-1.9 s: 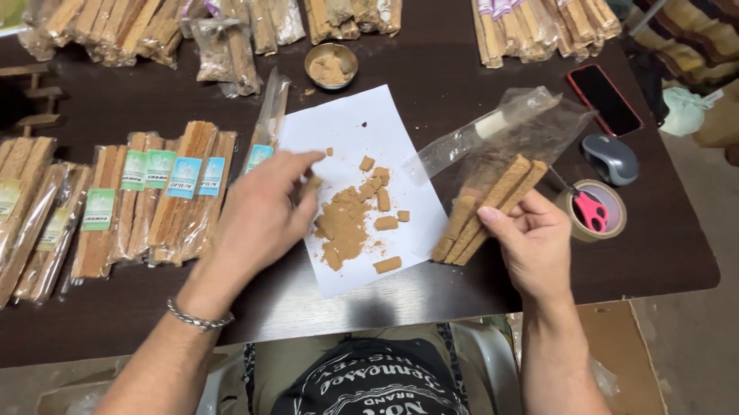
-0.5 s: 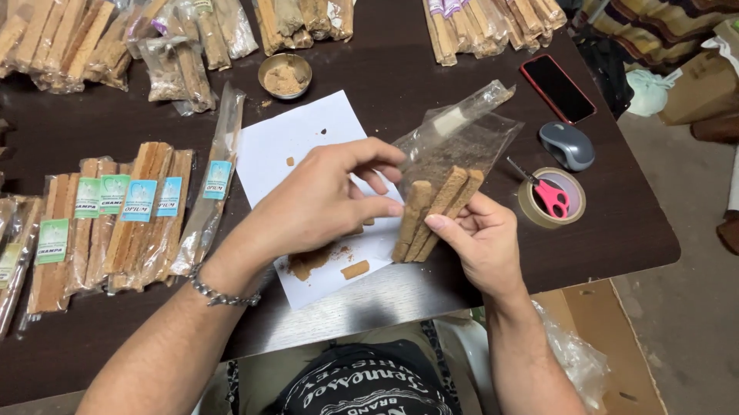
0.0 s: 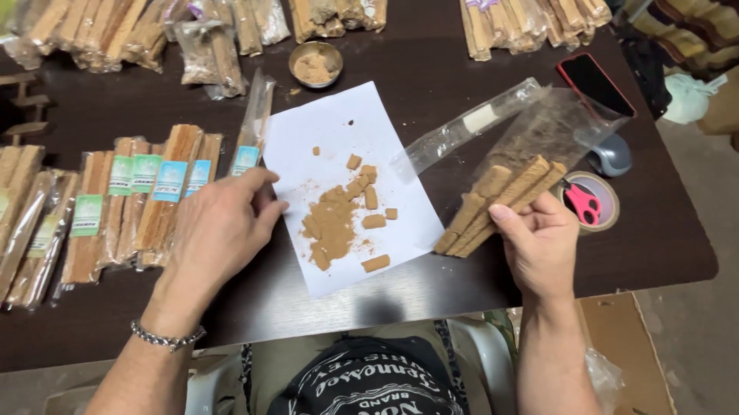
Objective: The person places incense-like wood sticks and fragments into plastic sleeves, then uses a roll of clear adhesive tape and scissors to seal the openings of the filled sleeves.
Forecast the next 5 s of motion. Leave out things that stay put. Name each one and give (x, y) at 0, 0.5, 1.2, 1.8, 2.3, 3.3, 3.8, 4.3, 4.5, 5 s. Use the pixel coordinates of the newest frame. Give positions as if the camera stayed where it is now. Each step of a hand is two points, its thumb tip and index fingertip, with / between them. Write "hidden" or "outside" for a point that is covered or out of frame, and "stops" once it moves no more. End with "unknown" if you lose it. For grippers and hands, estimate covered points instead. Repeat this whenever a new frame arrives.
clear plastic sleeve of incense sticks: (520, 182) (500, 185) (478, 196) (475, 195) (480, 191) (490, 188) (493, 192) (486, 183) (493, 179) (493, 173)
short brown incense fragment: (373, 221) (409, 199) (534, 123) hidden hidden hidden hidden hidden hidden hidden
left hand: (278, 205)/(282, 185) (373, 223)/(380, 219) (512, 115)/(539, 110) (503, 114)/(499, 120) (511, 118)/(521, 73) (480, 184)/(491, 161) (475, 205)/(492, 173) (501, 160)/(493, 153) (489, 181)/(502, 131) (497, 156)/(499, 125)
right hand: (489, 202)/(500, 188) (476, 204)/(484, 188) (459, 218)/(463, 192) (460, 220)/(463, 190) (462, 217)/(463, 191) (467, 210)/(466, 186) (471, 222)/(460, 199) (470, 208)/(462, 187) (473, 202)/(467, 177) (473, 201)/(466, 167)

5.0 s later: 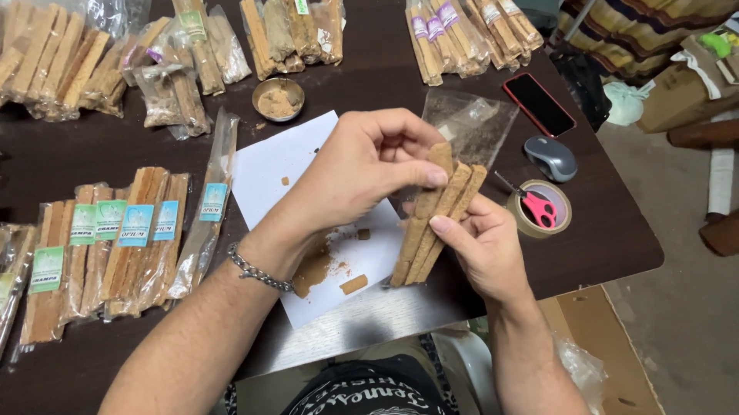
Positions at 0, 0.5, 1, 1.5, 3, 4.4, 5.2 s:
clear plastic sleeve of incense sticks: (448, 194) (440, 184) (439, 182) (450, 179) (140, 251) (265, 261) (298, 250)
left hand: (447, 179)/(445, 151) (446, 134)/(426, 142) (439, 121)/(423, 142) (457, 129)/(446, 149) (69, 230)/(73, 240) (261, 215)/(252, 224) (256, 263)/(266, 255)
right hand: (434, 220)/(426, 188) (427, 210)/(418, 185) (434, 190)/(426, 173) (426, 187)/(431, 180) (332, 284)/(319, 268) (281, 284)/(290, 72) (286, 200)/(251, 81)

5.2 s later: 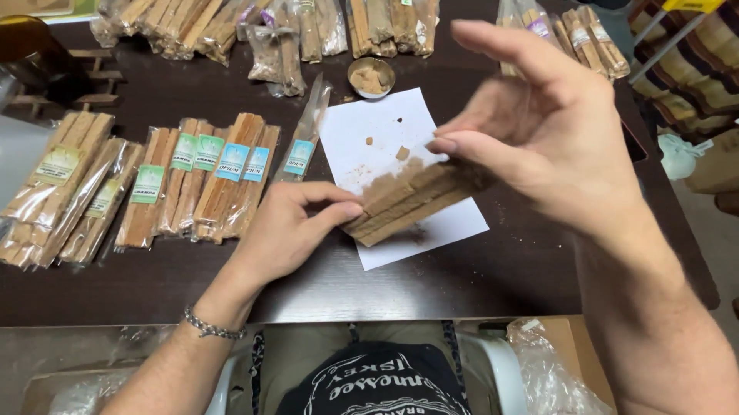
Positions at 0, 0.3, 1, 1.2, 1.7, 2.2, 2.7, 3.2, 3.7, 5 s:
clear plastic sleeve of incense sticks: (418, 198) (428, 237) (402, 274) (405, 274) (387, 276) (383, 273) (382, 273) (390, 272) (393, 274) (397, 276)
left hand: (361, 209)/(365, 205) (364, 239)/(364, 245) (337, 263)/(328, 271) (343, 268)/(333, 275) (347, 276)/(334, 280) (349, 288)/(337, 285) (343, 295)/(333, 292) (324, 300)/(324, 294) (102, 341)/(75, 339) (198, 336)/(202, 346)
right hand: (437, 145)/(453, 29) (479, 199)/(492, 132) (465, 258)/(453, 258) (471, 259)/(459, 263) (389, 310)/(388, 277) (377, 295)/(371, 276) (379, 293)/(372, 286) (382, 293)/(373, 290) (383, 297)/(372, 286) (380, 303)/(372, 290)

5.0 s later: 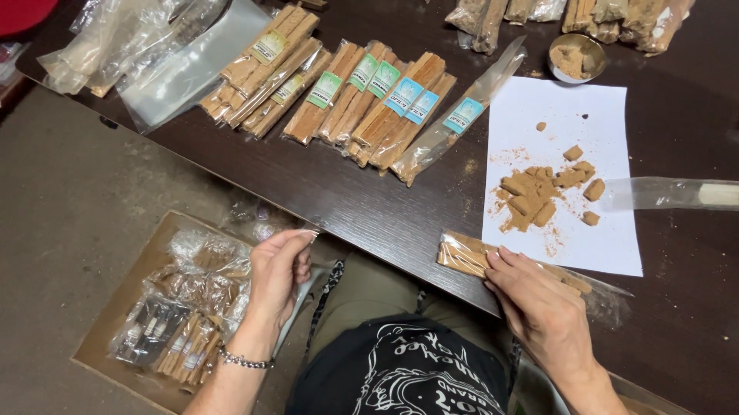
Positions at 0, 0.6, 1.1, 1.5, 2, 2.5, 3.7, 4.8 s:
left hand: (310, 234)/(311, 244) (299, 208)/(302, 240) (309, 227)/(307, 240) (312, 210)/(304, 239) (310, 224)/(301, 243) (316, 212)/(304, 239) (307, 233)/(315, 237) (304, 239)/(311, 236)

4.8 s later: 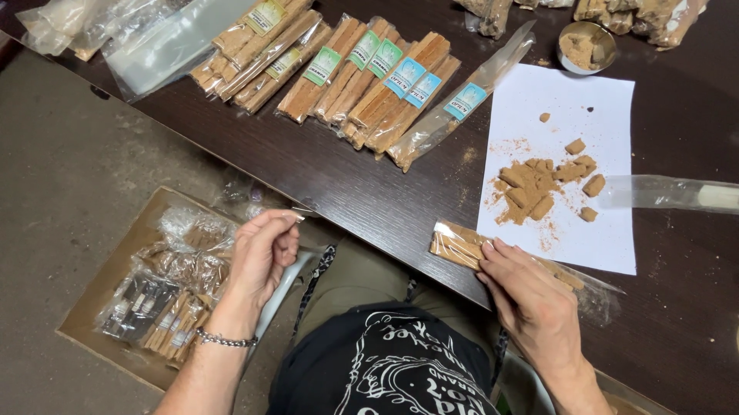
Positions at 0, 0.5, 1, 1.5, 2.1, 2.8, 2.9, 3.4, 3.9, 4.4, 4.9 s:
clear plastic sleeve of incense sticks: (513, 261) (511, 258) (514, 259) (512, 259) (519, 261) (534, 263) stops
small piece of clear tape: (303, 214) (301, 214) (299, 216) (296, 214) (311, 207) (485, 241) (487, 241) (485, 242) (481, 245) hidden hidden
left hand: (294, 221)/(301, 219) (298, 217)/(299, 219) (298, 228)/(301, 223) (294, 214)/(303, 222) (301, 217)/(300, 246) (492, 246)/(477, 268) (484, 240)/(465, 263) (479, 240)/(455, 258) (476, 244)/(451, 263) (467, 253)/(474, 244) (449, 294)/(498, 261)
right hand: (477, 279)/(479, 262) (477, 277)/(478, 259) (477, 280)/(479, 260) (480, 278)/(481, 260) (482, 278)/(483, 261) (487, 275)/(487, 257) (488, 275)/(488, 258) (490, 275)/(489, 261) (492, 274)/(490, 263) (487, 278)/(488, 265) (500, 274)/(498, 259)

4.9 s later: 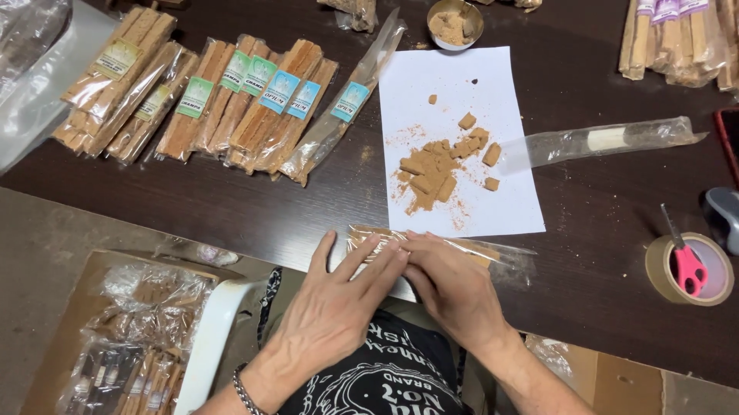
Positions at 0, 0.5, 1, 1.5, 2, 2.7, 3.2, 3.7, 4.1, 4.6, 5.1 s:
left hand: (365, 299)/(401, 255) (382, 298)/(387, 254) (385, 308)/(393, 249) (367, 303)/(375, 250) (385, 295)/(379, 253) (452, 265)/(468, 247) (495, 268)/(501, 266) (489, 283)/(508, 277) (489, 284)/(516, 278) (493, 312)/(499, 302) (484, 313)/(483, 315)
right hand: (405, 268)/(400, 254) (399, 269)/(394, 239) (408, 268)/(389, 246) (398, 297)/(396, 257) (530, 277)/(528, 266) (506, 264)/(501, 257) (516, 276)/(513, 280) (523, 296)/(508, 276) (526, 296)/(518, 286) (521, 327)/(502, 318) (508, 333)/(505, 302)

